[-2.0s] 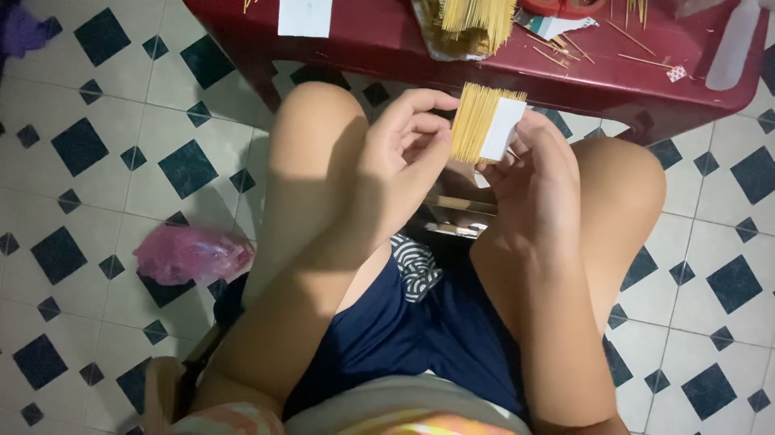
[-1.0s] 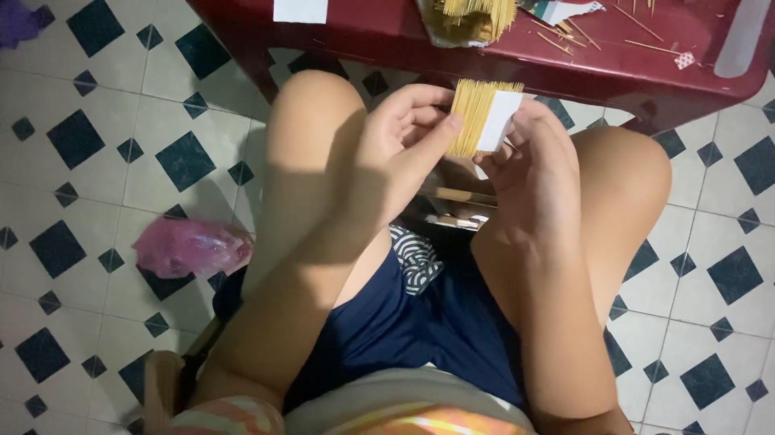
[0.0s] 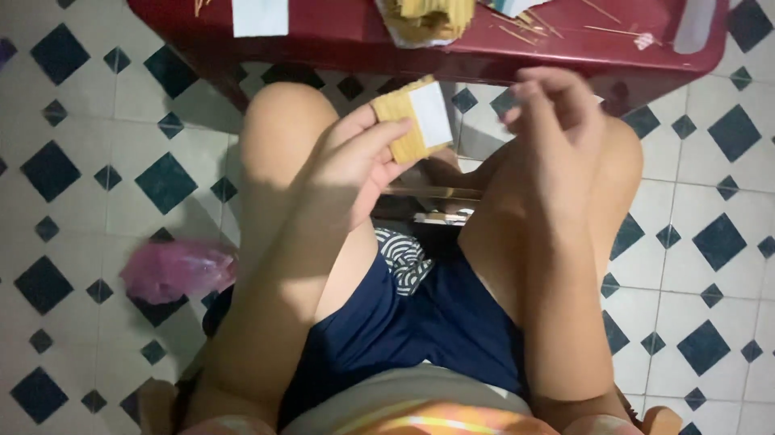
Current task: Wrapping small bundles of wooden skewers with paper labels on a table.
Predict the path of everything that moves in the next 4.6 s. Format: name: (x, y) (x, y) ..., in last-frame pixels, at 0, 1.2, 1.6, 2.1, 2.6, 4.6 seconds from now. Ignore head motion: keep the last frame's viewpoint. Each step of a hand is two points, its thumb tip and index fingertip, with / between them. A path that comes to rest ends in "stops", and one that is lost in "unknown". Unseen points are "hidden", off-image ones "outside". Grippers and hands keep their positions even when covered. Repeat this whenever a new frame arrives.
toothpick bundle with white paper label: (414, 120) (414, 113) (415, 114) (412, 112) (395, 100) (392, 108)
single wooden toothpick: (610, 31) hidden hidden hidden (412, 95) hidden
left hand: (407, 123)/(414, 97) (401, 109)/(417, 89) (403, 111)/(416, 92) (404, 105)/(416, 88) (399, 104)/(405, 81) (392, 114)/(393, 87)
right hand: (531, 88)/(527, 78) (595, 30)/(594, 15) (602, 33)/(603, 8) (474, 84)/(485, 64) (415, 115)/(415, 117) (627, 12)/(631, 8)

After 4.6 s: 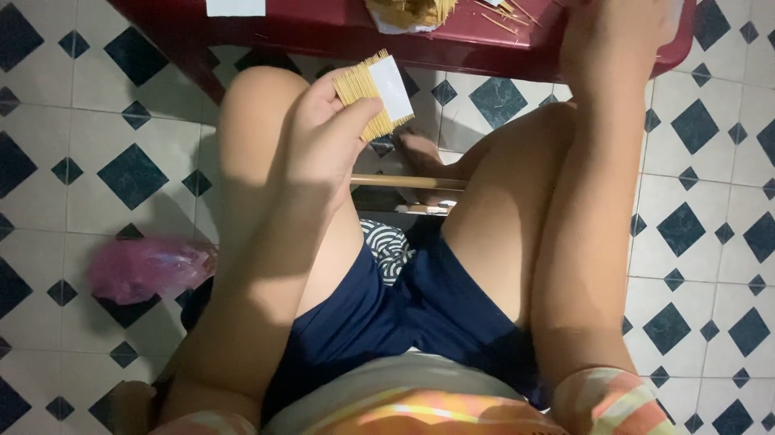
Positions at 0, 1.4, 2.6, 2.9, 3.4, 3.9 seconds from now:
toothpick bundle with white paper label: (375, 95) (396, 100) (367, 86) (372, 85) (381, 93) (381, 94)
single wooden toothpick: hidden hidden hidden (444, 59) (409, 78) (405, 83)
left hand: (376, 102)/(376, 74) (388, 95)/(393, 72) (350, 80)/(362, 59) (337, 86)/(361, 62) (360, 87)/(380, 67) (359, 88)/(380, 69)
right hand: (604, 4)/(608, 0) (520, 14)/(521, 38) (487, 50)/(488, 49) (452, 63)/(445, 56) (419, 80)/(415, 71) (415, 85)/(408, 81)

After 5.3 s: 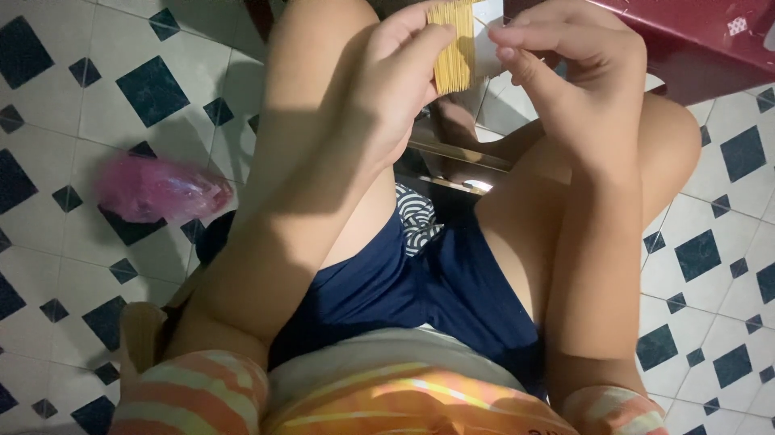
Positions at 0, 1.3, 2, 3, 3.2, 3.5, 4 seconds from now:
single wooden toothpick: hidden hidden (512, 40) (550, 32) (602, 24) hidden hidden
left hand: (448, 28)/(472, 29) (446, 31)/(469, 31) (463, 22)/(473, 22) (458, 22)/(469, 27) (457, 16)/(473, 33) (458, 25)/(472, 17) (467, 23)/(476, 8)
right hand: (497, 42)/(495, 37) (500, 40)/(495, 41) (508, 42)/(505, 41) (547, 41)/(546, 36) (572, 28)/(567, 49) (579, 21)/(576, 40) outside/(586, 49)

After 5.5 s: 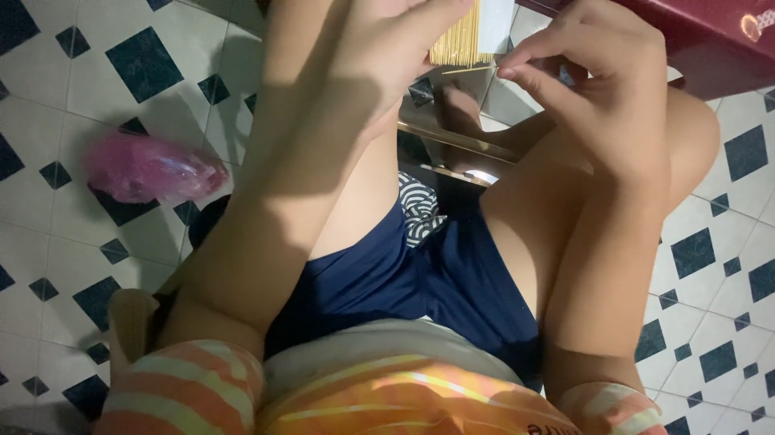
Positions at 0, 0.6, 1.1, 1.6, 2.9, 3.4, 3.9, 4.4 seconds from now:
toothpick bundle with white paper label: (472, 27) (471, 27) (471, 30) (470, 31) (464, 23) (471, 20) (466, 23) (455, 27)
left hand: outside outside (367, 41)/(371, 38) (360, 61)/(364, 55) outside outside outside outside/(486, 5)
right hand: (506, 57)/(505, 67) (502, 51)/(506, 67) (499, 51)/(506, 64) (502, 56)/(508, 68) (528, 34)/(537, 56) outside/(536, 27) (495, 14)/(502, 31) (494, 33)/(482, 39)

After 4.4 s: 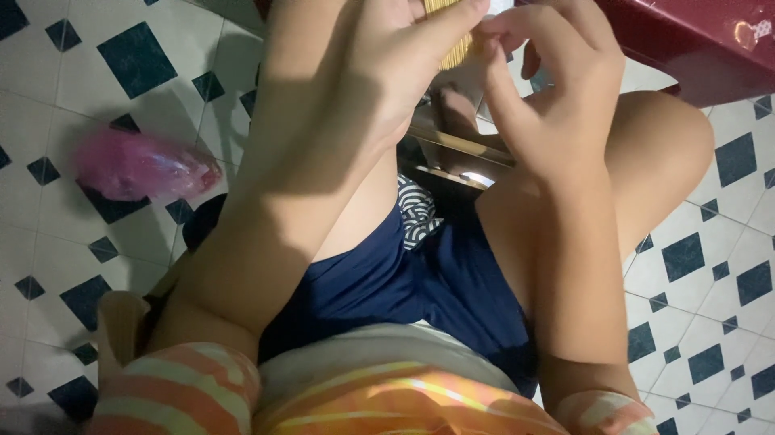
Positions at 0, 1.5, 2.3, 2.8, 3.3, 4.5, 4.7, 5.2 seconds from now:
toothpick bundle with white paper label: (460, 27) (488, 55) (488, 49) (480, 39) (481, 41) (479, 46) (477, 43) (483, 48)
left hand: outside/(493, 5) (505, 59)/(517, 15) (503, 53)/(526, 1) (496, 51)/outside (495, 46)/(496, 3) (490, 47)/(496, 11) (494, 48)/(491, 7) (497, 52)/(499, 13)
right hand: (498, 34)/(486, 40) (449, 110)/(503, 2) (457, 98)/outside outside outside outside outside outside

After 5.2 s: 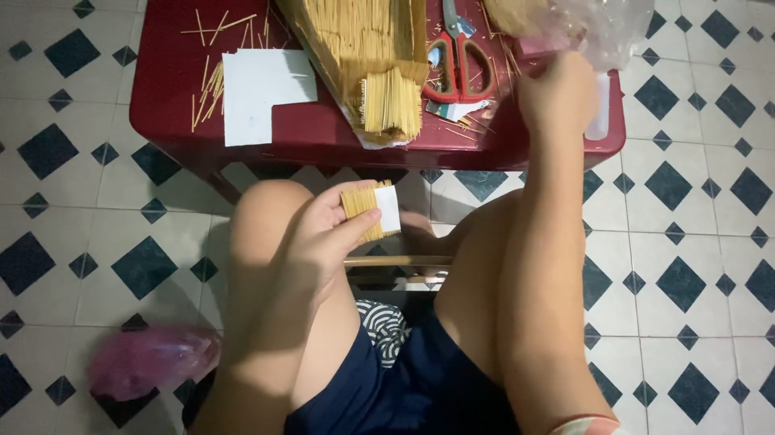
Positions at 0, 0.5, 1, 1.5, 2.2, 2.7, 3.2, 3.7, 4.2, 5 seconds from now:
toothpick bundle with white paper label: (371, 211) (366, 206) (364, 200) (350, 183) (323, 177) (319, 179) (320, 180) (325, 182) (326, 183) (331, 190)
single wooden toothpick: hidden hidden (526, 58) (460, 99) (338, 176) hidden hidden hidden hidden hidden
left hand: (378, 213)/(376, 186) (373, 209)/(372, 181) (367, 200)/(368, 173) (351, 185)/(357, 163) (325, 178)/(321, 151) (322, 177)/(317, 153) (326, 177)/(318, 155) (323, 179)/(317, 157) (325, 179)/(319, 156) (324, 182)/(330, 160)
right hand: (540, 89)/(534, 98) (537, 85)/(533, 87) (535, 75)/(528, 69) (456, 96)/(452, 90) (347, 182)/(344, 178) (341, 186)/(336, 182) (349, 199)/(338, 186) (363, 193)/(337, 190) (364, 197)/(340, 194) (351, 215)/(330, 175)

